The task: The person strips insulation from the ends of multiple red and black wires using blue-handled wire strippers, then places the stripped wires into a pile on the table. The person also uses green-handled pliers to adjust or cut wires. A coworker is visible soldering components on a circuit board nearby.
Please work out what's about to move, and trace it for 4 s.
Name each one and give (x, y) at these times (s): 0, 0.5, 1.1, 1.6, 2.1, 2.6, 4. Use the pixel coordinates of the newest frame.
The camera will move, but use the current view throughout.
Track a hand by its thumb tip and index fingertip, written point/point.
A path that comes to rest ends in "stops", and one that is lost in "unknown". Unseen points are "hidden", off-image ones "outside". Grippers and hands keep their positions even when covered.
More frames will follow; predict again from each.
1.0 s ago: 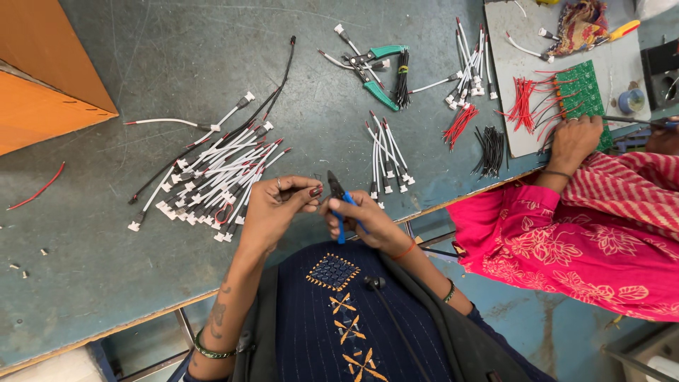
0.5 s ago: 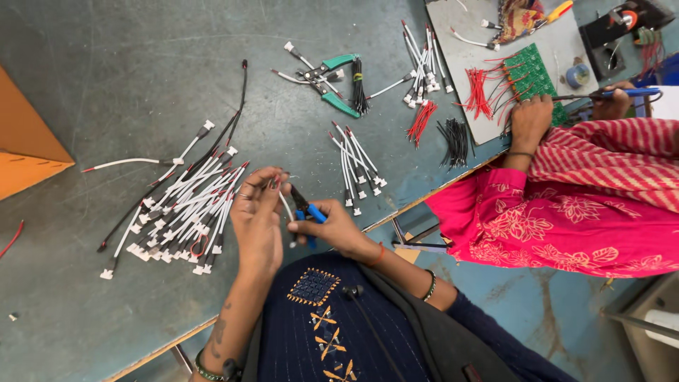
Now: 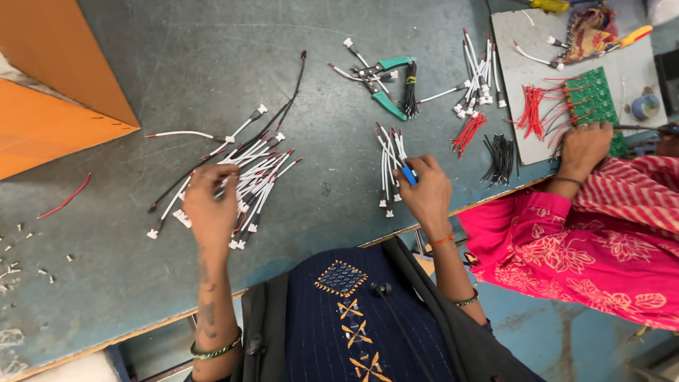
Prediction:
blue-handled wire strippers: (407, 173) (371, 191) (353, 201) (355, 203) (358, 203) (352, 192) (417, 174)
white cable with connector: hidden hidden (318, 196) (320, 198) (321, 199) (304, 220) hidden
left hand: (241, 160)/(242, 151) (263, 164)/(267, 160) (314, 193)/(322, 183) (319, 196)/(327, 187) (319, 196)/(328, 187) (323, 185)/(326, 169) (260, 165)/(264, 153)
right hand: (389, 166)/(401, 157) (354, 187)/(363, 176) (332, 210)/(342, 186) (335, 211)/(345, 188) (338, 208)/(351, 191) (333, 196)/(329, 201) (407, 166)/(419, 160)

